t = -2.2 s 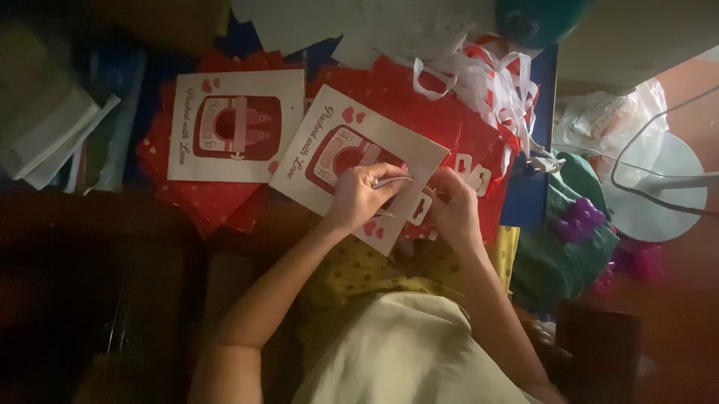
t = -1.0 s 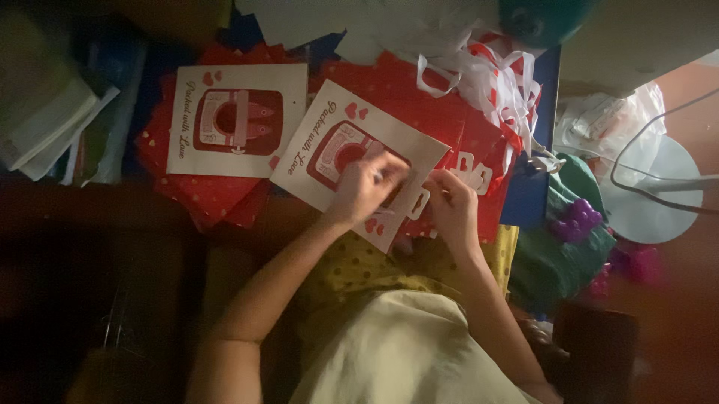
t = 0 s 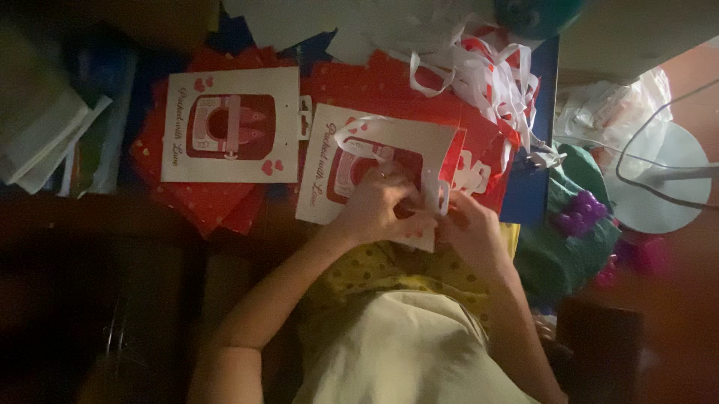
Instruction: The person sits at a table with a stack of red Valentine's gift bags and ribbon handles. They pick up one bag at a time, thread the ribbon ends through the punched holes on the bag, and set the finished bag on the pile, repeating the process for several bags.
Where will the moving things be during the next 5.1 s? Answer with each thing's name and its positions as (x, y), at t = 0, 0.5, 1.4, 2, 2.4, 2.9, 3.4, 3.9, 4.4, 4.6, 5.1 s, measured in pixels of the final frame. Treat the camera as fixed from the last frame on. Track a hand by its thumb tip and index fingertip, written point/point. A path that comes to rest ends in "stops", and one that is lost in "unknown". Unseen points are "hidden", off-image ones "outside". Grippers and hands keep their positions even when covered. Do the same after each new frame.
white 'Packed with Love' gift bag: (376, 176) (380, 169) (399, 156) (379, 130) (364, 99) (333, 36) outside (365, 100) (358, 97) stops
white ribbon handle: (351, 131) (348, 120) (388, 124) (456, 169) (520, 131) (570, 32) outside (541, 129) (540, 115) (531, 125) (530, 120)
left hand: (431, 228)/(412, 205) (452, 234)/(428, 200) (464, 214)/(451, 194) (446, 188)/(432, 172) (439, 166)/(419, 146) (430, 106)/(403, 85) (423, 66)/(392, 36) (421, 169)/(412, 156) (421, 160)/(414, 151) (419, 161)/(411, 152) (428, 150)/(415, 146)
right hand: (442, 217)/(439, 196) (461, 221)/(456, 207) (472, 214)/(474, 207) (460, 179)/(456, 170) (456, 157)/(463, 140) (461, 95)/(470, 68) (457, 49)/(467, 9) (450, 160)/(444, 140) (440, 157)/(436, 132) (440, 158)/(444, 149) (442, 156)/(442, 139)

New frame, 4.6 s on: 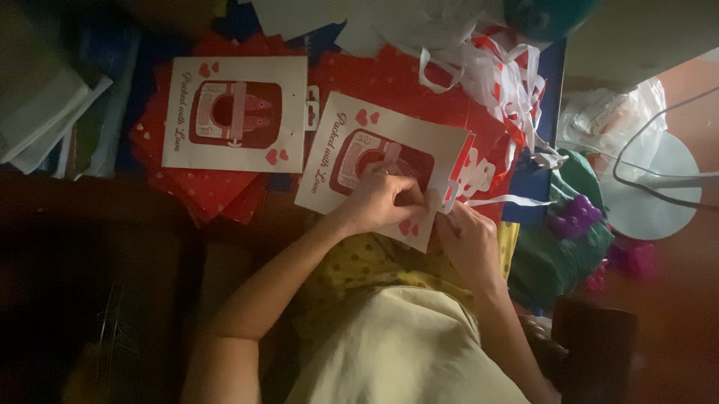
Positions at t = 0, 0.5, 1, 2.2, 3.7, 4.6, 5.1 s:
white 'Packed with Love' gift bag: (383, 169) (382, 168) (379, 168) (373, 152) (369, 169) (306, 122) (242, 126)
left hand: (423, 217)/(418, 208) (430, 212)/(422, 207) (430, 219)/(418, 207) (415, 204)/(414, 197) (400, 183)/(408, 175) (372, 198)/(361, 169) (363, 196)/(362, 165)
right hand: (438, 213)/(441, 207) (440, 213)/(441, 200) (440, 213)/(440, 205) (434, 202)/(436, 194) (438, 189)/(463, 141) (377, 149)/(394, 112) (369, 173)/(364, 148)

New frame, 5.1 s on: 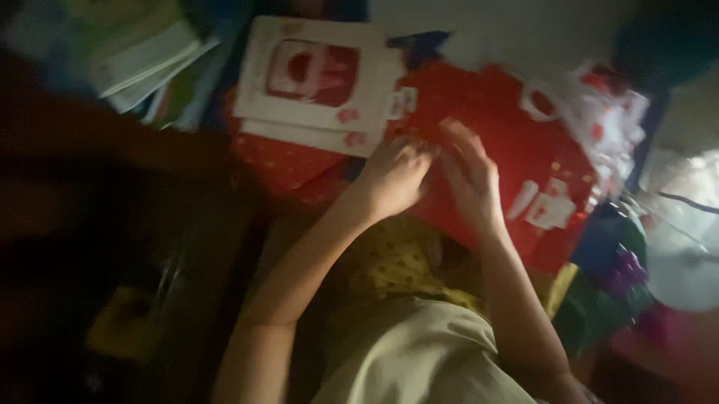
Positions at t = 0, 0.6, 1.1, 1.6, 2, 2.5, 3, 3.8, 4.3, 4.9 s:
red Valentine's gift bag with gold hearts: (472, 174) (472, 174) (499, 181) (496, 169) (478, 170) (479, 173) (477, 172) (477, 173) (479, 176) (484, 173)
white ribbon handle: (522, 200) (517, 198) (519, 202) (493, 195) (479, 209) (466, 199) (473, 208) (469, 181) stops
left hand: (425, 183)/(434, 147) (515, 208)/(503, 194) (510, 207)/(503, 210) (499, 204)/(500, 191) (497, 197)/(496, 195) (461, 182)/(463, 185) (501, 207)/(496, 202) (474, 177)/(474, 169) (501, 199)/(500, 190) (516, 202)/(529, 184)
right hand: (444, 156)/(447, 125) (538, 233)/(553, 207) (530, 233)/(546, 202) (534, 226)/(549, 192) (505, 217)/(511, 190) (500, 216)/(495, 217) (506, 215)/(504, 213) (508, 210)/(501, 210) (515, 207)/(506, 206) (511, 209)/(510, 198)

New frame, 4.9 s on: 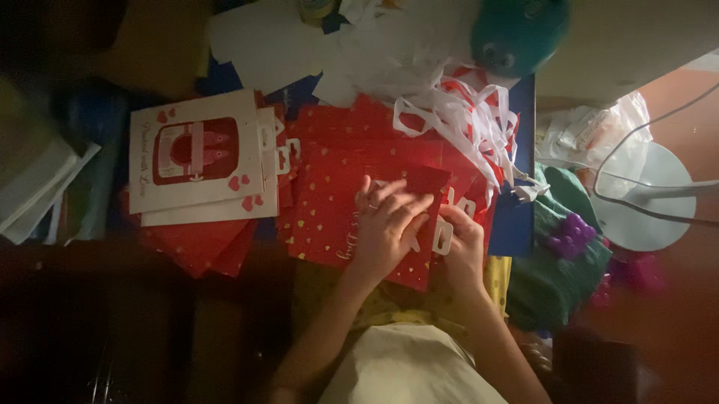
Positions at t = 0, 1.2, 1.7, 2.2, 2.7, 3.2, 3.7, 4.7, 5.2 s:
red Valentine's gift bag with gold hearts: (366, 213) (367, 213) (369, 213) (370, 213) (373, 215) (374, 215) (358, 198) stops
white ribbon handle: (382, 208) (365, 203) (365, 204) (361, 200) (361, 200) (361, 200) (361, 200) (354, 171) (344, 172)
left hand: (425, 217)/(428, 199) (412, 210)/(412, 208) (418, 211)/(417, 203) (421, 227)/(403, 194) outside outside/(553, 401) (426, 255)/(406, 222) (414, 224)/(406, 221) (410, 225)/(401, 224)
right hand: (429, 221)/(427, 210) (431, 213)/(429, 208) (431, 216)/(428, 205) (430, 221)/(435, 201) (432, 221)/(434, 206) (434, 223)/(437, 207) (435, 209)/(426, 191) (428, 226)/(429, 221) (421, 228)/(421, 214)

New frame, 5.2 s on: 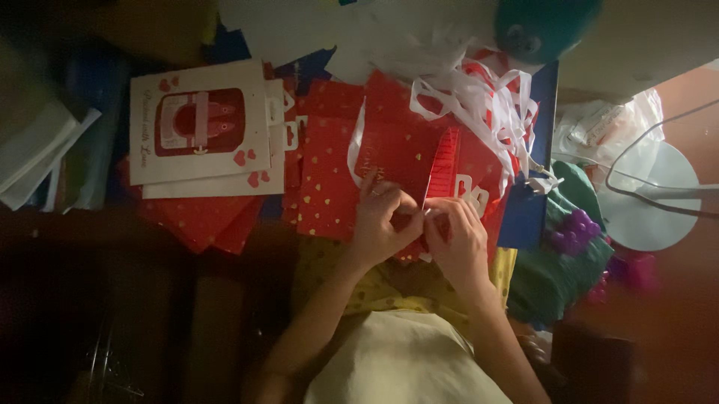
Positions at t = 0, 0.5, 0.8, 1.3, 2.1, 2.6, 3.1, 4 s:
white ribbon handle: (354, 155) (435, 207) (426, 209) (460, 200) (437, 215) (443, 226) (452, 224) (445, 232)
right hand: (430, 217)/(431, 203) (447, 203)/(450, 199) (427, 220)/(431, 206) (469, 208)/(473, 193) (428, 221)/(429, 205) (428, 222)/(430, 205) (441, 210)/(442, 202) (446, 222)/(434, 202)

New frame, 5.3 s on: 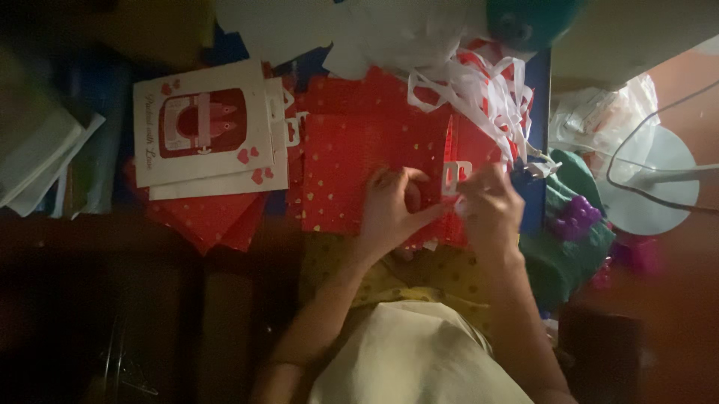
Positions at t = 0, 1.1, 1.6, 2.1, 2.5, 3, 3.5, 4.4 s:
red Valentine's gift bag with gold hearts: (376, 176) (377, 176) (404, 182) (384, 163) (368, 200) (372, 194) (375, 199) (376, 199)
white ribbon handle: (462, 205) (442, 37) hidden hidden hidden hidden hidden hidden
red ribbon handle: hidden hidden hidden hidden (427, 154) (423, 186) (414, 211) (398, 197)
left hand: (444, 210)/(424, 179) (431, 205)/(424, 180) (398, 204)/(402, 182) (381, 259)/(388, 255) (419, 183)/(407, 169) (427, 185)/(420, 183) (409, 211)/(406, 218) (372, 189)/(392, 199)
right hand: (462, 192)/(454, 191) (429, 42)/(418, 25) (456, 186)/(448, 161) (469, 182)/(476, 177) (440, 200)/(437, 189) (444, 198)/(442, 185) (422, 202)/(418, 184) (431, 201)/(427, 202)

